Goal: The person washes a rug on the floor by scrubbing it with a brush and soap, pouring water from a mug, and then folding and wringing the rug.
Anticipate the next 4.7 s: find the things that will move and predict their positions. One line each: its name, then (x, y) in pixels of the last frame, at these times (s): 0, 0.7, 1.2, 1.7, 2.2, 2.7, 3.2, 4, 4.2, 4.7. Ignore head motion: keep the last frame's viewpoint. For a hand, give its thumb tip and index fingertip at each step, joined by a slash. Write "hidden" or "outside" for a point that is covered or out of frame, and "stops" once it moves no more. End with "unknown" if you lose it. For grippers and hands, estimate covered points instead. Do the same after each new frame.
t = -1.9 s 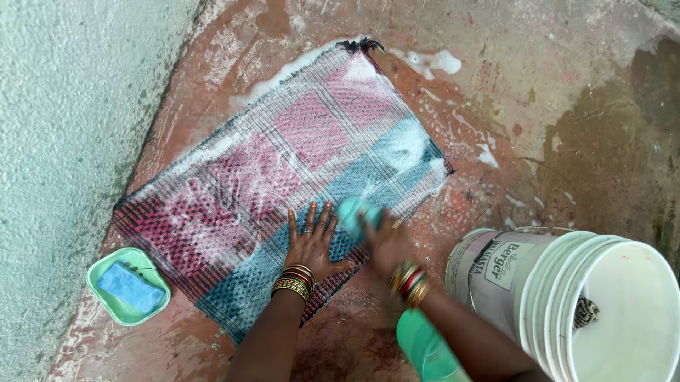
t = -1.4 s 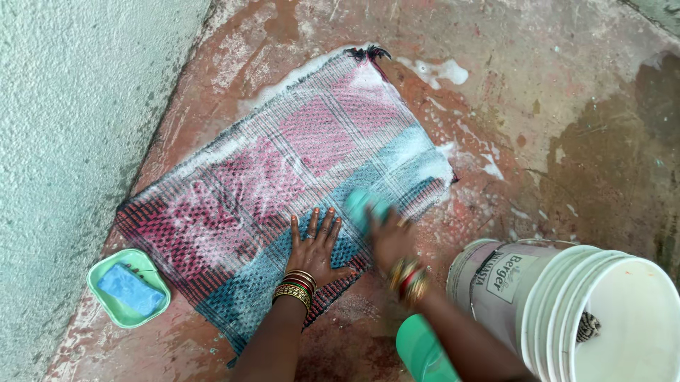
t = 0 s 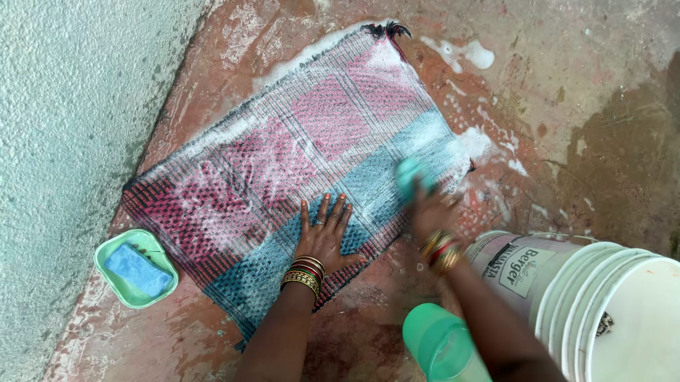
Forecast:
teal oval scrub brush: (413, 178) (428, 137) (391, 189) (385, 215) (430, 173) (461, 157) (433, 172) (435, 149) (370, 218) (433, 157)
right hand: (412, 205)/(422, 176) (420, 161)/(431, 133) (402, 206)/(407, 178) (401, 232)/(400, 205) (425, 203)/(436, 178) (446, 175)/(469, 153) (424, 193)/(441, 168) (423, 171)/(438, 146) (386, 229)/(382, 199) (428, 186)/(440, 161)

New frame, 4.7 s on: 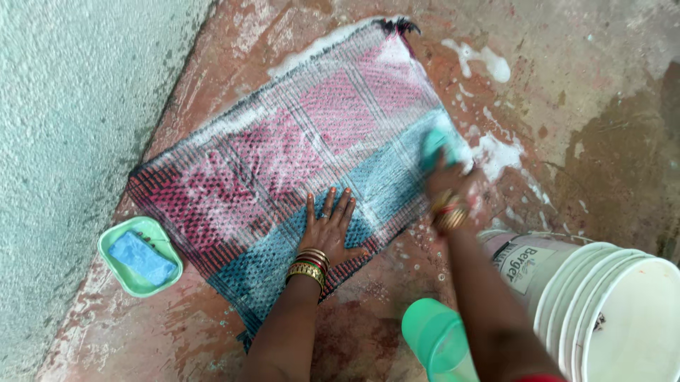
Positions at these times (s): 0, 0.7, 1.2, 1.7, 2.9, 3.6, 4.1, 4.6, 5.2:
pink and blue woven rug: (304, 172) (303, 173) (301, 169) (302, 168) (302, 182) (313, 184) (312, 191) (311, 173) (308, 184)
teal oval scrub brush: (438, 150) (401, 167) (461, 125) (430, 169) (390, 224) (390, 224) (390, 224) (390, 224) (380, 196)
left hand: (367, 255)/(352, 199) (366, 255)/(352, 198) (368, 254)/(353, 198) (367, 253)/(352, 197) (363, 258)/(345, 207) (374, 224)/(371, 218) (359, 193)/(366, 203) (365, 195)/(375, 201) (340, 284)/(303, 207)
right hand: (431, 179)/(443, 154) (404, 191)/(407, 164) (442, 149)/(459, 122) (433, 190)/(438, 165) (412, 252)/(414, 230) (476, 307)/(457, 295) (472, 314)/(466, 307) (451, 305)/(428, 293) (362, 224)/(383, 187)

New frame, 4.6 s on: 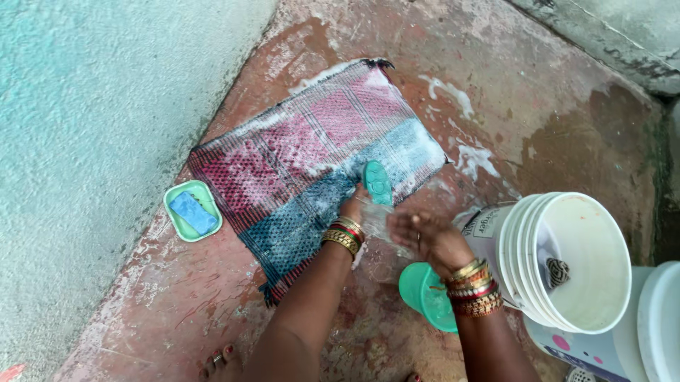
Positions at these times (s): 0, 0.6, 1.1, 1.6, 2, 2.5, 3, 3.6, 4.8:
teal oval scrub brush: (377, 184) (367, 174) (390, 149) (411, 153) (360, 192) (335, 187) (394, 145) (402, 136) (408, 135)
left hand: (357, 183)/(366, 192) (338, 238)/(309, 180) (325, 237)/(306, 184) (327, 240)/(304, 187) (326, 241)/(303, 187) (328, 241)/(303, 187) (326, 243)/(302, 191) (317, 238)/(304, 192) (313, 237)/(303, 195)
right hand: (419, 216)/(402, 214) (355, 200)/(370, 171) (385, 172)/(390, 150) (402, 173)/(409, 151) (370, 207)/(363, 186) (352, 194)/(347, 180) (387, 169)/(392, 150) (389, 153)/(402, 139) (396, 153)/(403, 135)

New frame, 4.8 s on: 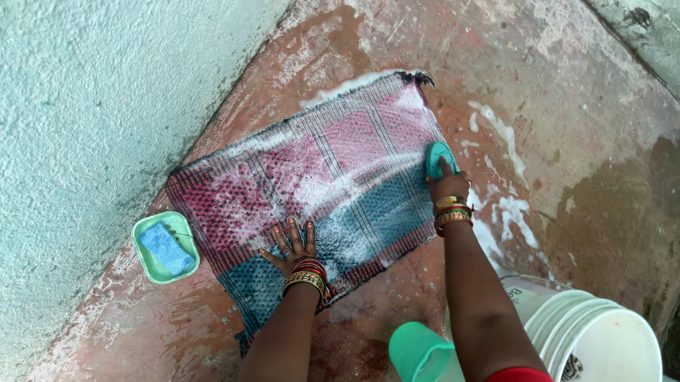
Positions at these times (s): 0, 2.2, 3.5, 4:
teal oval scrub brush: (440, 162) (316, 172) (345, 194) (427, 128)
right hand: (422, 178)/(435, 158) (328, 186)/(342, 169) (351, 204)/(356, 195) (406, 153)/(421, 136)

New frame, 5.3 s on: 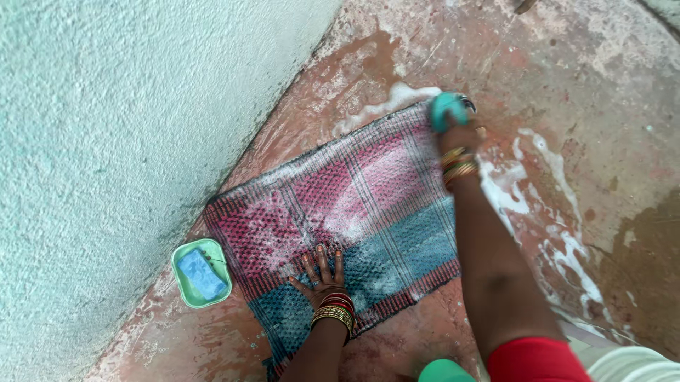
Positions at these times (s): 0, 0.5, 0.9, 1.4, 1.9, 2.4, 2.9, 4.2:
pink and blue woven rug: (354, 227) (353, 227) (352, 231) (355, 235) (367, 239) (374, 239) (373, 255) outside
teal oval scrub brush: (447, 114) (461, 187) (379, 270) (403, 330) outside stops
green plastic mug: (445, 372) (445, 372) (445, 372) (445, 372) (445, 372) outside outside outside
white Berger paint bucket: (611, 363) (611, 363) (611, 363) (611, 363) (611, 363) (611, 363) outside outside
left hand: (333, 301)/(337, 252) (340, 306)/(338, 250) (350, 317)/(337, 251) (358, 330)/(346, 275) (325, 372)/(328, 332) (330, 329)/(328, 320) (319, 344)/(318, 331) outside
right hand: (442, 127)/(452, 117) (451, 204)/(465, 183) (380, 285)/(384, 260) (393, 342)/(408, 313) outside/(419, 368) outside outside outside

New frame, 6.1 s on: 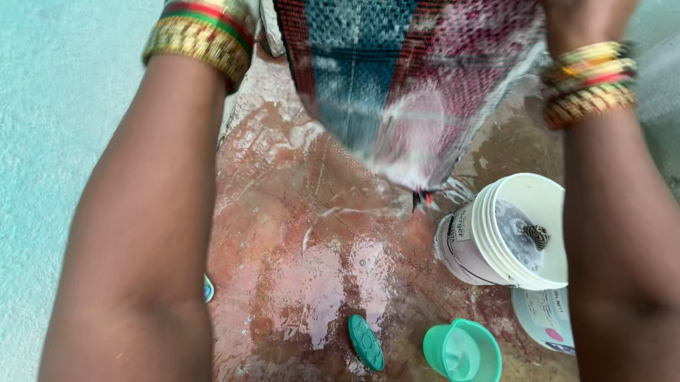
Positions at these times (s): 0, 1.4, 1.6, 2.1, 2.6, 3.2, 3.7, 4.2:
pink and blue woven rug: (398, 74) (339, 196) (333, 201) stops
teal oval scrub brush: (365, 343) (392, 301) (392, 266) (396, 237) (378, 208) (374, 220) (359, 272) (371, 236)
left hand: (238, 9)/(243, 15) (313, 279)/(313, 269) (324, 278)/(307, 265) (350, 306)/(325, 252) (349, 308)/(323, 253) (349, 307)/(324, 254) (347, 309)/(323, 254) (353, 308)/(326, 253)

